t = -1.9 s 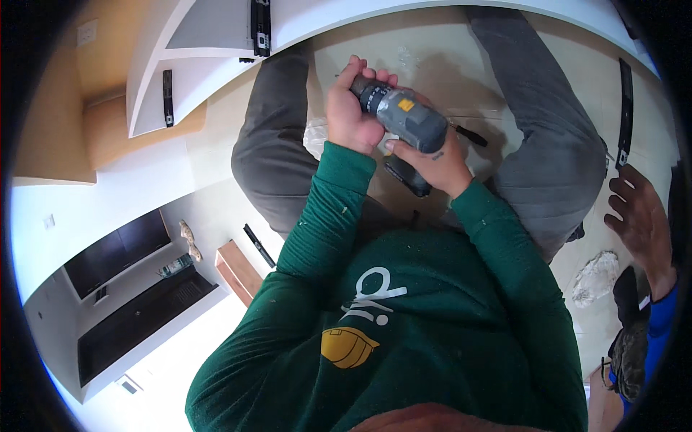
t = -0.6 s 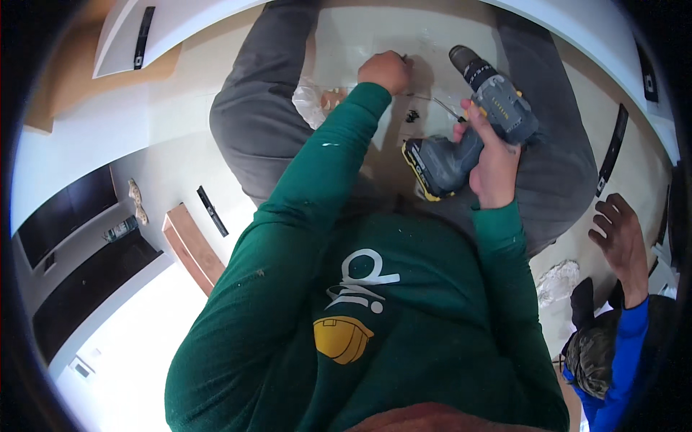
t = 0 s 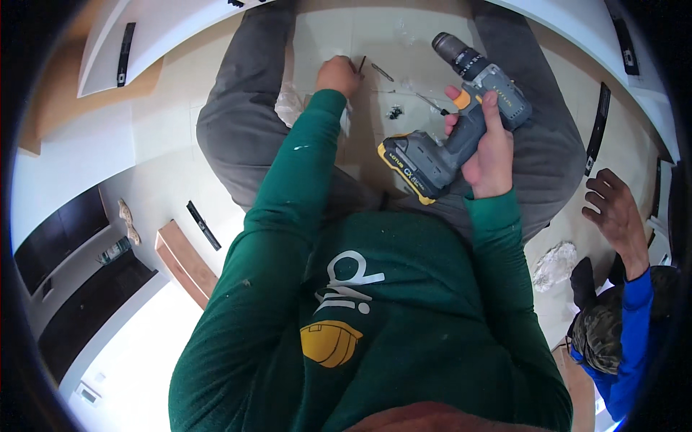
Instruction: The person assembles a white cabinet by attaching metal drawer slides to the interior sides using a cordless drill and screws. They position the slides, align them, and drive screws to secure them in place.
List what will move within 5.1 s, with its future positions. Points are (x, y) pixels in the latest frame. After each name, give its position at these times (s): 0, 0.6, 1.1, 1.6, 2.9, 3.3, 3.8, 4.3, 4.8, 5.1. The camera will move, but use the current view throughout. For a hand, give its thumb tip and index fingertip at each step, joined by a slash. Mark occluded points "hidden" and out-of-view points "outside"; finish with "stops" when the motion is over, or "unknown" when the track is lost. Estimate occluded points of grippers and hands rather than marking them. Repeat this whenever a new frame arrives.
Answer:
grey and yellow cordless drill: (476, 116) (458, 113) (457, 111) (452, 114) (446, 125) (427, 124) (299, 97) (283, 84) (295, 78) (321, 38)
thin twist drill bit: (361, 66) (356, 23) (376, 19) (366, 25) (382, 20) (376, 26) (291, 24) (218, 37) (223, 28) outside
left hand: (354, 73)/(349, 72) (362, 21)/(375, 20) (369, 7)/(393, 10) (374, 26)/(394, 32) (383, 24)/(402, 34) (384, 29)/(405, 48) (231, 36)/(249, 33) (229, 42)/(238, 40) (231, 20)/(251, 33) (255, 4)/(280, 5)
right hand: (491, 91)/(466, 84) (493, 103)/(454, 82) (492, 108)/(444, 88) (427, 149)/(442, 103) (407, 150)/(454, 81) (416, 142)/(445, 81) (314, 121)/(289, 47) (297, 95)/(273, 43) (310, 94)/(304, 35) (320, 54)/(324, 26)

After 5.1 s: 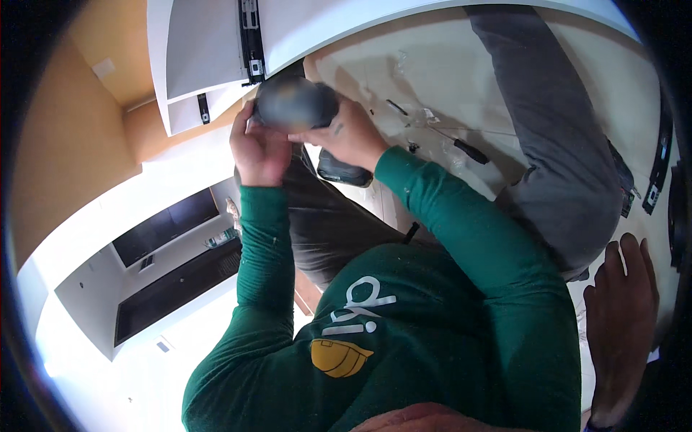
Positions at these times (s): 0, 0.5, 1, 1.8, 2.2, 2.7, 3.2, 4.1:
grey and yellow cordless drill: (303, 113) (338, 68) (305, 69) stops
thin twist drill bit: (237, 106) (256, 60) (245, 58) hidden hidden hidden hidden hidden
left hand: (246, 103)/(267, 92) (275, 43)/(292, 43) (269, 45)/(297, 50) (270, 46)/(295, 51) (268, 48)/(293, 53) (267, 45)/(291, 46) (268, 47)/(286, 53) (269, 46)/(288, 65)
right hand: (293, 138)/(299, 104) (310, 63)/(319, 62) (276, 55)/(286, 58) (276, 56)/(285, 63) (276, 56)/(286, 63) (275, 52)/(278, 69) (275, 49)/(280, 60) (276, 49)/(278, 60)

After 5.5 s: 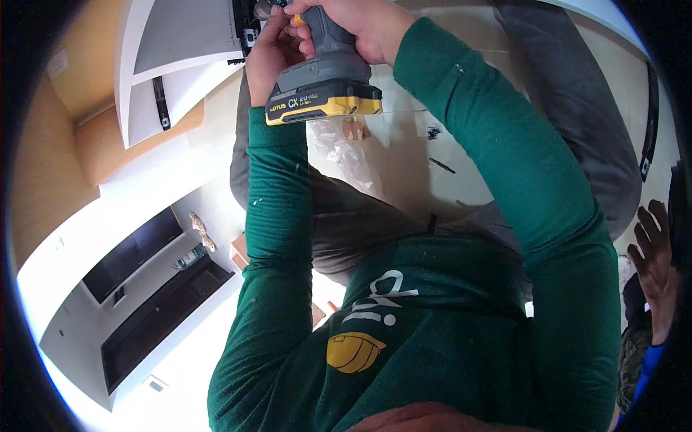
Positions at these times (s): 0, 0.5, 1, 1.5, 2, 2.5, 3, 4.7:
grey and yellow cordless drill: (324, 43) (325, 44) (336, 27) (352, 9) (352, 8) (351, 8) (368, 8) (470, 173)
thin twist drill bit: hidden hidden hidden (257, 20) (256, 18) (253, 20) (252, 17) (367, 98)
left hand: (275, 12)/(294, 17) (272, 12)/(295, 21) (279, 4)/(309, 7) outside/(319, 1) outside/(317, 2) outside/(309, 4) outside/(304, 2) (347, 82)/(390, 87)
right hand: (291, 7)/(299, 18) (290, 7)/(296, 19) outside/(303, 9) outside/(323, 5) outside/(323, 2) outside/(319, 3) outside/(345, 0) (458, 191)/(462, 160)

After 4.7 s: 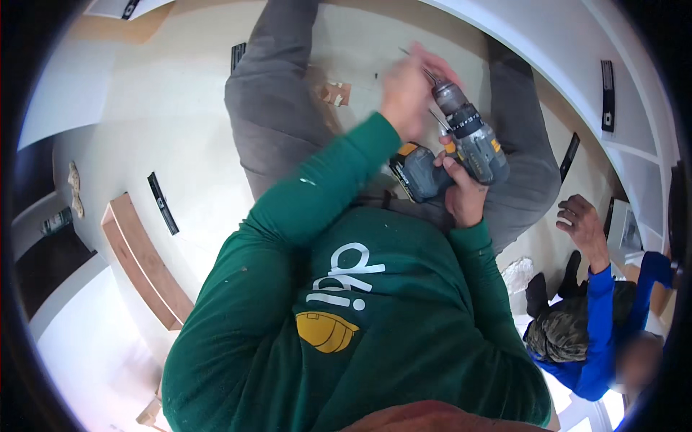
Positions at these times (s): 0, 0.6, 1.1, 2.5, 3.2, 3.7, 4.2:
grey and yellow cordless drill: (460, 149) (473, 155) (465, 150) (486, 160) (472, 154) (461, 160) (410, 179)
thin twist drill bit: (416, 62) (401, 97) (415, 99) stops
metal screwdriver bit: (407, 86) (407, 86) (408, 64) (448, 78) (439, 70) (441, 68) (375, 98)
left hand: (410, 42)/(439, 64) (392, 87)/(383, 84) (405, 70)/(411, 69) (431, 43)/(465, 56) (447, 61)/(475, 81) (447, 67)/(462, 91) (394, 104)/(392, 116)
right hand: (446, 162)/(454, 139) (460, 155)/(470, 134) (455, 155)/(466, 134) (480, 174)/(478, 136) (444, 168)/(450, 149) (441, 164)/(471, 130) (405, 186)/(419, 141)

